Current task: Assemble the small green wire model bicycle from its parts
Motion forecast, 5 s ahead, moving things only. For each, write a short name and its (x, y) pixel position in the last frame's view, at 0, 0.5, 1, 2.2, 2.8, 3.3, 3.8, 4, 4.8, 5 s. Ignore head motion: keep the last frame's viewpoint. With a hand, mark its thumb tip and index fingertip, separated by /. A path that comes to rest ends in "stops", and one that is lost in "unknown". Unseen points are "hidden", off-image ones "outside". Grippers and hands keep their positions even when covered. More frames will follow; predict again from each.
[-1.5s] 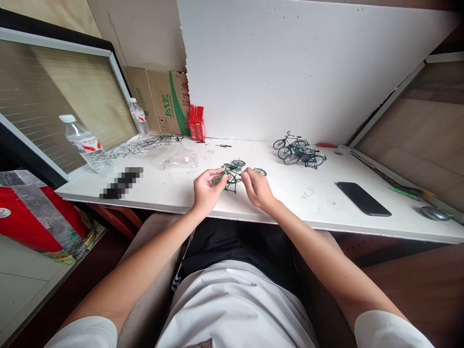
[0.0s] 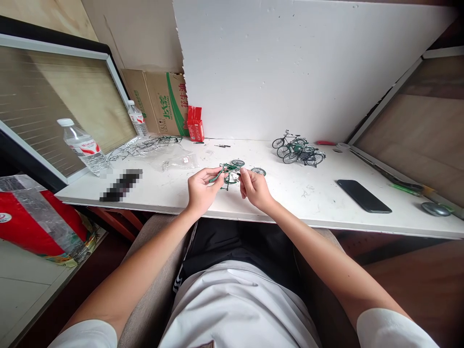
small black-handled screwdriver: (237, 172) (244, 175) (241, 174) (244, 173) (244, 173) (246, 164) (256, 151) (251, 153) (247, 171) (247, 172)
left hand: (228, 175)/(223, 170) (227, 172)/(222, 167) (228, 174)/(223, 168) (228, 172)/(223, 166) (227, 171)/(222, 167) (225, 169)/(219, 163) (221, 165)/(215, 161) (225, 167)/(218, 162) stops
right hand: (242, 170)/(245, 187) (239, 176)/(239, 176) (242, 175)/(239, 180) (238, 175)/(241, 173) (239, 174)/(239, 175) (247, 162)/(243, 171) (261, 156)/(252, 161) (256, 156)/(253, 162) (241, 171)/(237, 170) (240, 172)/(237, 171)

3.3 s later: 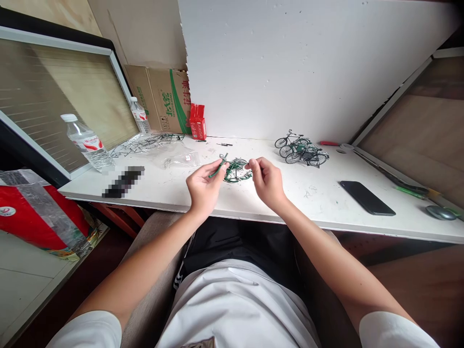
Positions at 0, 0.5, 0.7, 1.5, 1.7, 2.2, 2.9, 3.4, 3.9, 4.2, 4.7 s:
small black-handled screwdriver: (249, 163) (259, 150) (254, 152) (250, 170) (250, 171) (251, 170) (249, 170) (246, 172) (243, 168) (242, 169) (247, 169)
right hand: (250, 161)/(245, 170) (264, 155)/(255, 160) (260, 155)/(256, 161) (244, 170)/(240, 169) (243, 171)/(240, 170) (243, 168)/(240, 168) (243, 171)/(241, 169) (243, 172)/(238, 174) (246, 166)/(240, 175) (239, 173)/(244, 172) (244, 172)/(243, 168)

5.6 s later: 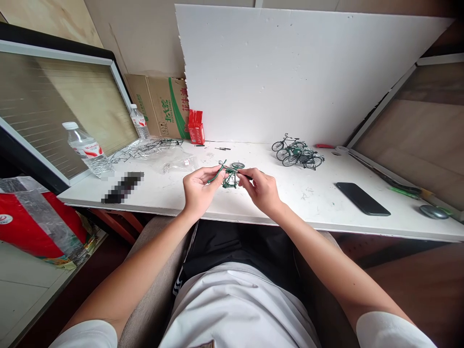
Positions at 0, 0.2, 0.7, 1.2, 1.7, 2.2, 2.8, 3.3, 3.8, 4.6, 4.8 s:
right hand: (239, 177)/(238, 175) (240, 177)/(238, 177) (240, 172)/(238, 180) (241, 168)/(241, 179) (238, 176)/(240, 175) (239, 177)/(237, 175) (240, 174)/(235, 179) (238, 170)/(230, 180) (237, 170)/(238, 174) (239, 174)/(242, 172) (239, 174)/(241, 170)

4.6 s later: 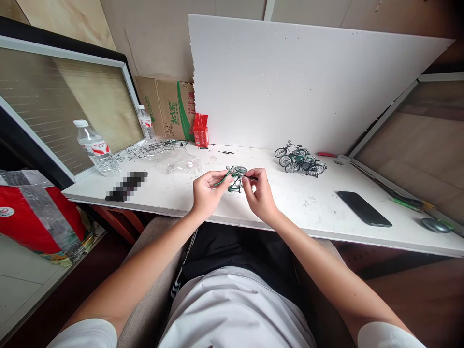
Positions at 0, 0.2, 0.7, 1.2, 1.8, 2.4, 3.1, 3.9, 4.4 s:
right hand: (244, 178)/(247, 176) (244, 178)/(245, 174) (241, 181)/(241, 178) (242, 181)/(237, 177) (246, 181)/(237, 178) (242, 178)/(236, 185) (247, 174)/(243, 177) (245, 180)/(247, 175) (245, 181)/(243, 180)

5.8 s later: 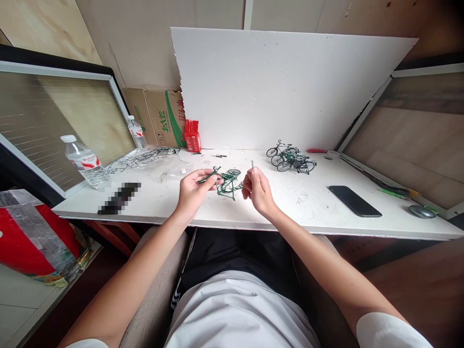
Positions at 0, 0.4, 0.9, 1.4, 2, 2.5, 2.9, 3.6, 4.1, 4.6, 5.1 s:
small black-handled screwdriver: (253, 167) (254, 169) (257, 169) (259, 168) (258, 169) (257, 169) (256, 169) (251, 173) (256, 175) (264, 180) (264, 182)
left hand: (220, 174)/(214, 172) (217, 173)/(217, 174) (219, 176)/(217, 174) (222, 180)/(218, 176) (221, 180)/(220, 180) (220, 178)/(223, 182) (223, 180)/(223, 182) (223, 181)/(222, 184) (215, 178)/(214, 183) (212, 181)/(211, 187) (213, 181)/(211, 188)
right hand: (251, 168)/(249, 182) (232, 179)/(248, 180) (235, 177)/(250, 179) (237, 176)/(252, 179) (237, 177)/(251, 179) (236, 177)/(250, 180) (236, 178)/(250, 180) (237, 176)/(248, 182) (255, 175)/(253, 181) (263, 182)/(264, 185) (263, 181)/(264, 180)

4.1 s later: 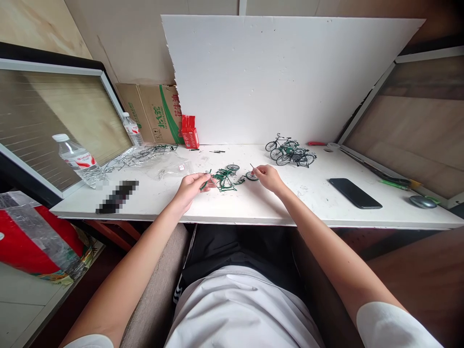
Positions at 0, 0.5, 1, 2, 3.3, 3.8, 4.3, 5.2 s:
green wire model bicycle frame: (221, 182) (216, 184) (216, 185) (213, 190) (192, 189) (193, 188) (189, 189) (189, 189)
small black-handled screwdriver: (254, 170) (263, 175) (264, 176) stops
small dark and silver bicycle part: (240, 181) (240, 181) (240, 181) (239, 183) (245, 178) (240, 176) (226, 185) (235, 184)
left hand: (213, 174)/(212, 179) (210, 177)/(209, 184) (211, 177)/(210, 184) (211, 179)/(212, 186) (193, 178)/(191, 184) (200, 179)/(200, 174) (231, 195)/(226, 184) (230, 193)/(227, 191)
right hand: (254, 169)/(253, 176) (263, 176)/(264, 179) (263, 175)/(264, 174) (244, 183)/(237, 182) (246, 172)/(243, 173) (241, 171)/(239, 172) (230, 181)/(229, 181) (237, 188)/(234, 179)

